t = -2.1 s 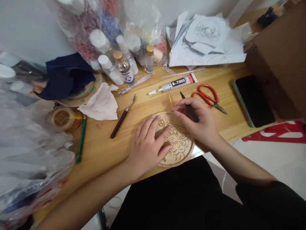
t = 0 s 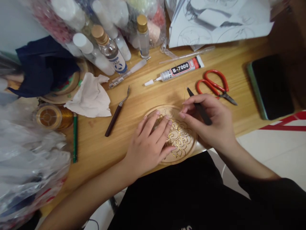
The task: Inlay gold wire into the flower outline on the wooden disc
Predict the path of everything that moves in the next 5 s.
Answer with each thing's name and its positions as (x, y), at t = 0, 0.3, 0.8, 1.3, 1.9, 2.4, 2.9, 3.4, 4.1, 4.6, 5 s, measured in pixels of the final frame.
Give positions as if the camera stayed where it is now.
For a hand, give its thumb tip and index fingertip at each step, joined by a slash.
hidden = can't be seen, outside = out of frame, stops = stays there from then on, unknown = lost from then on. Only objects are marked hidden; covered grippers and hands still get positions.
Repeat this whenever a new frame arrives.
black tweezers: (199, 107) (199, 114) (218, 103) (193, 112) (192, 109) (191, 106) (190, 121) (197, 114) (190, 135) (187, 134) (185, 137)
thin gold wire strand: (183, 109) (184, 99) (185, 97) (182, 102) (182, 102) (182, 102) (186, 97) (187, 97) (186, 98) (186, 97) (185, 100)
right hand: (179, 116)/(184, 106) (178, 120)/(184, 111) (191, 112)/(201, 99) (184, 121)/(175, 122) (184, 116)/(176, 115) (181, 117)/(177, 114) (184, 125)/(178, 125) (190, 122)/(181, 119) (183, 135)/(176, 124) (183, 135)/(174, 123) (179, 136)/(172, 127)

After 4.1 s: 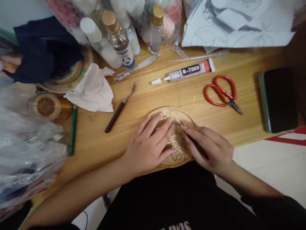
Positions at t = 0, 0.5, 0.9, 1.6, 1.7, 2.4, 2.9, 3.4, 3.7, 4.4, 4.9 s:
black tweezers: (194, 141) (191, 140) (188, 142) (188, 142) (188, 142) (205, 138) (204, 137) (202, 136) (203, 137) (199, 136) (198, 135)
thin gold wire strand: (194, 102) (194, 101) (193, 104) (193, 104) (194, 103) (190, 105) (191, 106) (191, 108) (193, 106) stops
right hand: (186, 139)/(181, 128) (185, 139)/(178, 127) (182, 140)/(176, 130) (181, 140)/(176, 132) (181, 140)/(176, 132) (191, 135)/(189, 130) (189, 133)/(185, 128) (189, 132)/(183, 128) (190, 133)/(185, 129) (186, 132)/(181, 128) (186, 131)/(181, 129)

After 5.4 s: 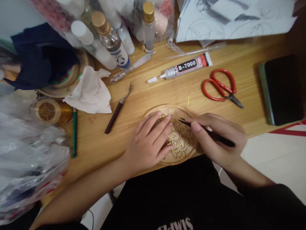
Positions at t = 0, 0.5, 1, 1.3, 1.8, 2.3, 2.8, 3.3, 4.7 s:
black tweezers: (207, 132) (211, 133) (198, 135) (196, 134) (194, 136) (194, 138) (200, 132) (203, 132) (224, 141)
round wooden disc with flower outline: (170, 134) (170, 134) (170, 134) (170, 134) (170, 134) (170, 134) (170, 134) (170, 134) (174, 142)
thin gold wire strand: (188, 102) (188, 101) (189, 98) (189, 97) (189, 98) (189, 99) (189, 99) (188, 101) (200, 111)
right hand: (191, 126)/(186, 124) (194, 130)/(195, 118) (184, 132)/(181, 126) (184, 132)/(180, 125) (183, 133)/(179, 127) (182, 133)/(177, 129) (186, 129)/(182, 125) (187, 126)/(184, 116) (207, 136)/(204, 131)

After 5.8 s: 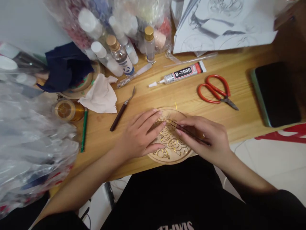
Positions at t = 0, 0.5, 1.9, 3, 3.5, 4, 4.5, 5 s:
black tweezers: (190, 134) (185, 130) (181, 132) (193, 137) (202, 131) (203, 133) (210, 133) (207, 131)
round wooden disc with flower outline: (169, 135) (169, 134) (168, 134) (169, 135) (171, 135) (173, 134) (174, 129) (175, 128)
thin gold wire strand: (176, 106) (174, 102) (178, 103) (182, 101) (173, 101) (166, 105) (156, 111) (155, 111)
left hand: (166, 148)/(165, 124) (165, 147)/(164, 125) (165, 142)/(166, 127) (164, 144)/(165, 126) (169, 152)/(162, 121) (166, 156)/(163, 127) (168, 161)/(161, 133) (168, 162)/(162, 128)
right hand: (179, 132)/(176, 126) (176, 129)/(171, 125) (173, 130)/(166, 128) (181, 134)/(179, 127) (187, 128)/(186, 122) (188, 129)/(189, 125) (194, 127)/(195, 123) (191, 128)/(193, 122)

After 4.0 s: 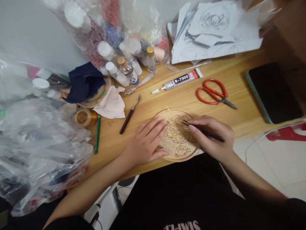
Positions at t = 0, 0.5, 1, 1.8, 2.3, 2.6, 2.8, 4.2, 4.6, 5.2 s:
black tweezers: (203, 131) (209, 131) (207, 129) (193, 138) (177, 132) (173, 132) (171, 134) (173, 131) (171, 131) (175, 121)
round wooden disc with flower outline: (176, 135) (177, 130) stops
thin gold wire strand: (168, 109) (160, 114) (159, 114) (157, 113) (152, 111) (150, 110) (149, 109) (147, 120) stops
right hand: (190, 129)/(189, 125) (195, 126)/(195, 122) (192, 127)/(193, 122) (179, 131)/(176, 122) (167, 130)/(165, 116) (167, 130)/(160, 117) (165, 132)/(157, 119) (168, 132)/(155, 124) (167, 131)/(153, 123) (169, 128)/(166, 128)

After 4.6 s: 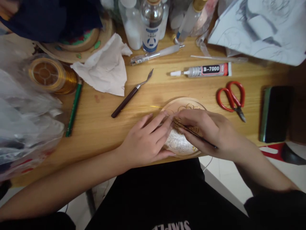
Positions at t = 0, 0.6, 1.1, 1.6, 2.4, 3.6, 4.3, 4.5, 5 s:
black tweezers: (196, 134) (202, 122) (199, 122) (197, 123) (198, 124) (208, 125) (195, 136) stops
thin gold wire strand: (156, 107) (155, 108) (155, 108) (156, 108) (162, 98) stops
left hand: (177, 154)/(173, 125) (177, 154)/(173, 125) (178, 154)/(173, 124) (177, 152)/(173, 125) (176, 150)/(172, 125) (175, 149)/(173, 126) stops
right hand: (183, 131)/(173, 118) (191, 128)/(185, 128) (191, 128)/(185, 131) (187, 129)/(183, 128) (183, 124)/(183, 129) (187, 128)/(187, 126) (180, 130)/(185, 118) (178, 130)/(183, 118) (179, 130)/(178, 119)

